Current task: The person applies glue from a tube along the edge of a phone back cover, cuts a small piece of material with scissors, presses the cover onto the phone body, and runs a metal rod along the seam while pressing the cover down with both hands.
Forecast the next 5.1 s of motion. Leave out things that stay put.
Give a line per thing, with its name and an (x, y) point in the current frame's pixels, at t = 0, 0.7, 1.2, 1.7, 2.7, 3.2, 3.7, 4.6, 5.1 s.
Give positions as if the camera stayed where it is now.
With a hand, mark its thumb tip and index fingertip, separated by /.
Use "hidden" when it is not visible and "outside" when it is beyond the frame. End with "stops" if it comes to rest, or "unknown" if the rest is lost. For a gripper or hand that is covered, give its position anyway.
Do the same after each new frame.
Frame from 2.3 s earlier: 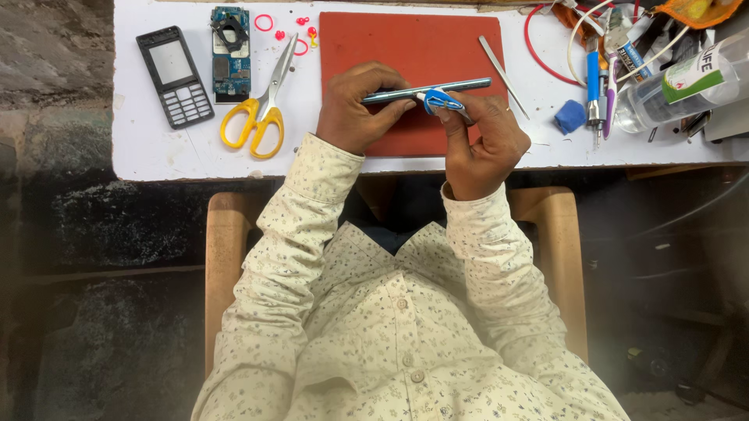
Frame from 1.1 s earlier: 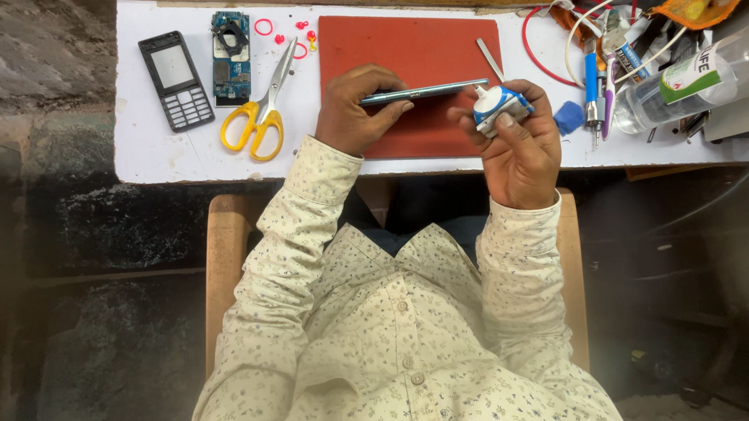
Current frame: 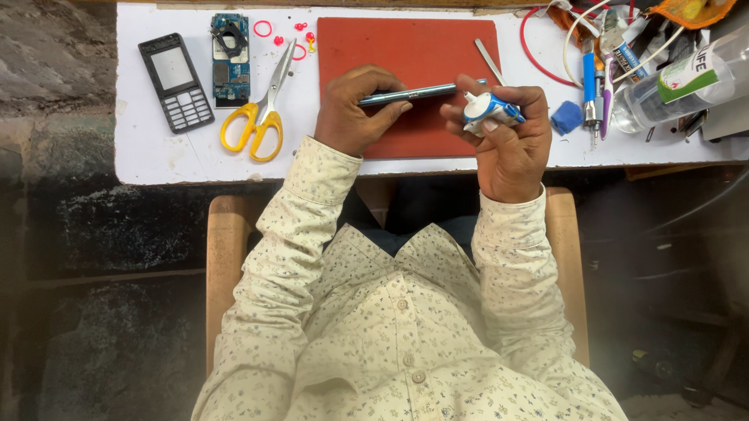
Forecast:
blue and white glue tube: (491, 111) (484, 113) (475, 112) (463, 114) (458, 119) (450, 119) (455, 118) (455, 118) (447, 120)
right hand: (486, 117)/(500, 89) (483, 117)/(494, 96) (474, 115)/(483, 99) (461, 116)/(467, 103) (456, 119)/(459, 109) (452, 120)/(453, 111) (452, 117)/(454, 107) (454, 118)/(456, 107) (448, 119)/(449, 110)

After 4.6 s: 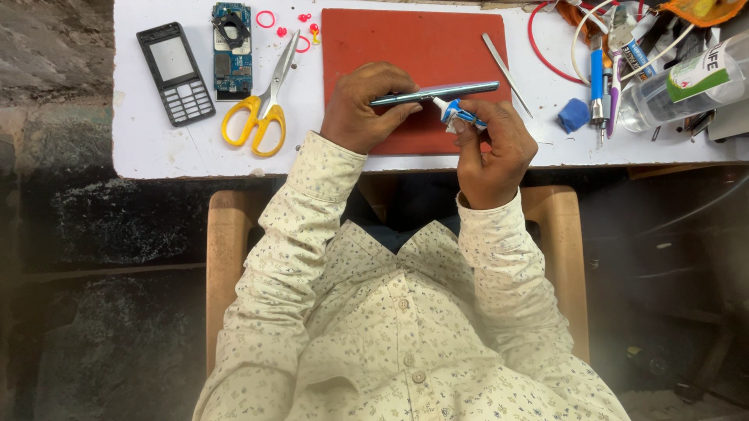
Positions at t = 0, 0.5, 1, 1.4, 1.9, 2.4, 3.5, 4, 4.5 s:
blue and white glue tube: (460, 115) (453, 116) (462, 114) (454, 115) (458, 115) (458, 114) (454, 114) (450, 116) (475, 111)
right hand: (459, 114)/(462, 103) (453, 115)/(455, 106) (460, 114)/(464, 102) (455, 114)/(458, 104) (459, 114)/(461, 106) (463, 114)/(462, 105) (457, 113)/(458, 106) (451, 116)/(455, 106) (476, 117)/(480, 105)

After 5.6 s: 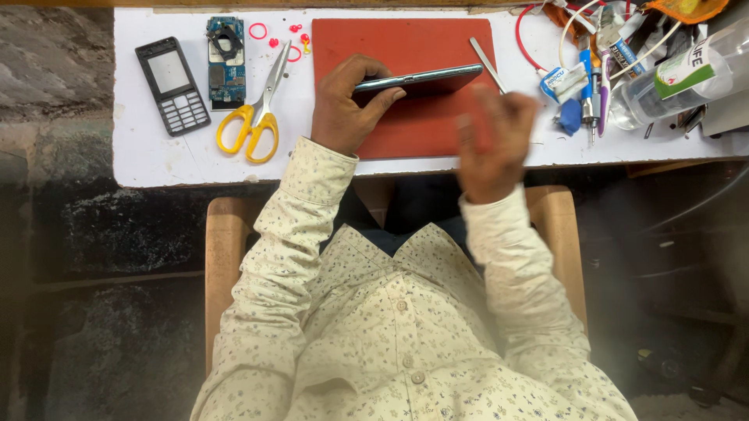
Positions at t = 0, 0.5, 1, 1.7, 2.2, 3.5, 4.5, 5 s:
thin metal rod tool: (494, 76) (496, 76) (533, 90) (474, 107) (476, 103) stops
right hand: (462, 116)/(482, 86) (503, 92)/(513, 71) (516, 90)/(520, 78) (441, 100)/(456, 89) (442, 97)/(457, 87) stops

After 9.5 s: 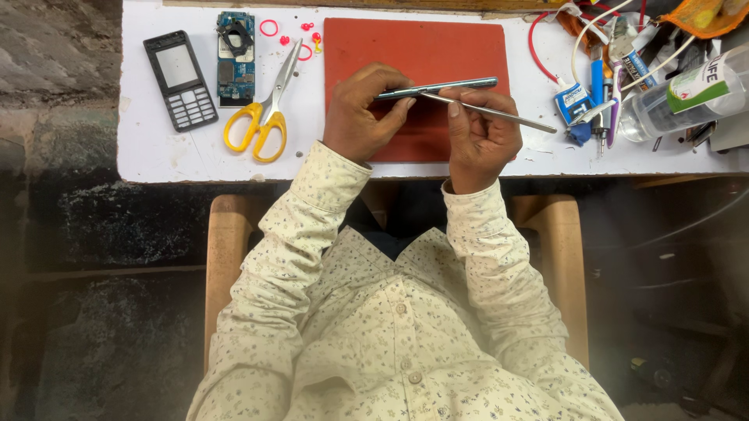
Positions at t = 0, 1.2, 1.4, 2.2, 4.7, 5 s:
thin metal rod tool: (489, 112) (489, 112) (491, 111) (459, 130) (524, 77) (524, 77)
left hand: (410, 100)/(406, 88) (409, 100)/(407, 88) (409, 99)/(407, 88) (409, 96)/(404, 73) (393, 91)/(387, 61) (396, 95)/(389, 72)
right hand: (453, 104)/(467, 96) (454, 103)/(467, 96) (456, 101)/(471, 94) (458, 126)/(447, 98) unknown

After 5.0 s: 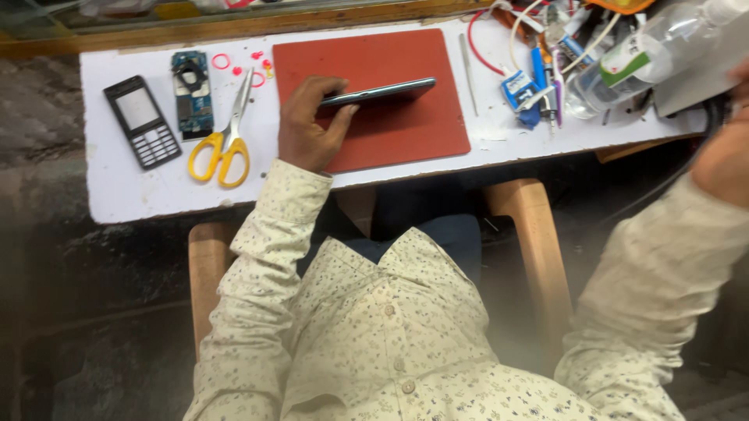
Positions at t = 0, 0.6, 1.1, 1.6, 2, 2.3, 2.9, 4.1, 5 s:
blue smartphone: (376, 92) (385, 113) (375, 120) (372, 127) stops
small roll of white tape: hidden (466, 121) (446, 126) (394, 139) (371, 121) (366, 121) (368, 137) (378, 154) (387, 137)
left hand: (354, 107)/(343, 86) (360, 133)/(357, 111) (352, 143)/(362, 115) (378, 158)/(370, 104) (370, 131)/(366, 109) (361, 124)/(363, 100) (355, 139)/(357, 117) (363, 150)/(369, 129) (371, 152)/(369, 141)
right hand: (742, 80)/(740, 63) (490, 129)/(469, 126) (471, 125)/(445, 120) (408, 119)/(395, 143) (401, 125)/(387, 107) (385, 136)/(382, 113) (378, 151)/(373, 139) (397, 150)/(379, 150) (381, 156)/(385, 144)

